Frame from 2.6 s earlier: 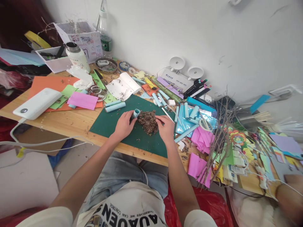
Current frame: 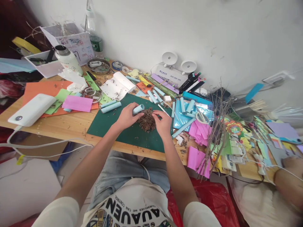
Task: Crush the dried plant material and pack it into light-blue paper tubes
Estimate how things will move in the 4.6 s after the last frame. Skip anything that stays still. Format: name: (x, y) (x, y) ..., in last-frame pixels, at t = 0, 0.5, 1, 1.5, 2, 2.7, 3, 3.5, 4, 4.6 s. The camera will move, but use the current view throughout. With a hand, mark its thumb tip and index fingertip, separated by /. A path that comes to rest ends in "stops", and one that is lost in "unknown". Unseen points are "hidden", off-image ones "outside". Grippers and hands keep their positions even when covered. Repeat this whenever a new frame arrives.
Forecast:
light-blue paper tube: (138, 110) (139, 113) (139, 109) (143, 110) (144, 113) (131, 106) stops
left hand: (143, 113)/(140, 110) (145, 116)/(143, 115) (148, 112)/(147, 112) (145, 113)/(145, 114) (147, 113)/(145, 111) (133, 109)/(133, 102) (134, 110)/(133, 104) stops
right hand: (153, 114)/(150, 113) (151, 112)/(149, 112) (150, 113)/(149, 111) (155, 112)/(153, 111) (154, 113)/(154, 112) (154, 106)/(153, 106) (138, 99)/(136, 100) (139, 105)/(132, 105) (152, 114)/(150, 108) (153, 110)/(150, 110)

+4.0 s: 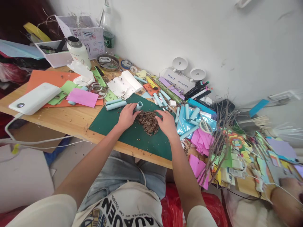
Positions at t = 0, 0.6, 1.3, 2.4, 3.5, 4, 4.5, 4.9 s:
right hand: (156, 117)/(154, 111) (158, 113)/(156, 112) (143, 105)/(138, 104) (154, 119)/(150, 119) (142, 103)/(141, 102) (145, 103)/(142, 100) (147, 101)/(144, 95) (149, 101)/(144, 98)

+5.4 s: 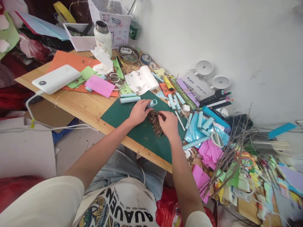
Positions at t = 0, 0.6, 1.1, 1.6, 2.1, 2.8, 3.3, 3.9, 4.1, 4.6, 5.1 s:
right hand: (160, 115)/(159, 112) (164, 118)/(160, 117) (163, 120)/(162, 114) (168, 116)/(165, 115) (167, 108)/(164, 107) (162, 110)/(155, 105) (165, 123)/(165, 117) (165, 115)/(166, 111) (158, 108)/(163, 102) (163, 107)/(161, 103) (172, 118)/(169, 114)

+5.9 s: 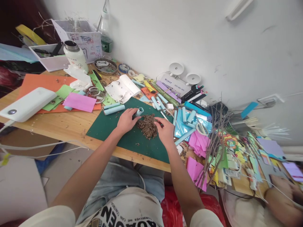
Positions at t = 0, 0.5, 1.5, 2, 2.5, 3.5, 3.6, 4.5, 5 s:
white pen: (165, 117) (165, 117) (165, 117) (165, 117) (169, 113) (155, 103) (150, 102) (145, 105) (143, 104)
right hand: (156, 121)/(153, 118) (152, 123)/(149, 122) (141, 109)/(139, 110) (145, 115)/(138, 112) (168, 118)/(167, 115) (151, 106)/(151, 106) (146, 107)/(145, 107) (144, 103)/(143, 106) (143, 103)/(141, 107)

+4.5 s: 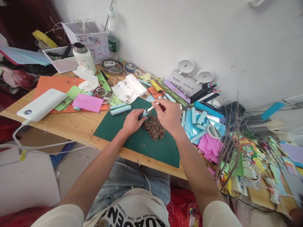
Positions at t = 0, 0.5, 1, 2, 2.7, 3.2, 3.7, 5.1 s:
white pen: (151, 108) (150, 108) (151, 108) (154, 116) (148, 108) (150, 109) (159, 102) (152, 109)
right hand: (150, 104)/(148, 107) (149, 104)/(147, 108) (154, 102)/(153, 106) (166, 96)/(163, 104) (149, 100)/(149, 103) (151, 105)/(148, 106) (162, 97)/(161, 98) (149, 105)/(147, 109)

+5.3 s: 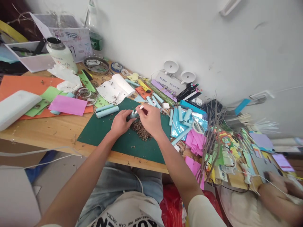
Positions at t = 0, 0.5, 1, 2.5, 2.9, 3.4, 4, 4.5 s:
white pen: (139, 109) (140, 108) (139, 111) (138, 110) (139, 109) (148, 113) (144, 119) (146, 116)
right hand: (136, 109)/(135, 113) (137, 110)/(136, 111) (139, 106)/(137, 110) (138, 107)/(135, 111) (139, 106)/(137, 110) (155, 110)/(151, 112) (154, 124)/(151, 122) (154, 118)/(150, 117)

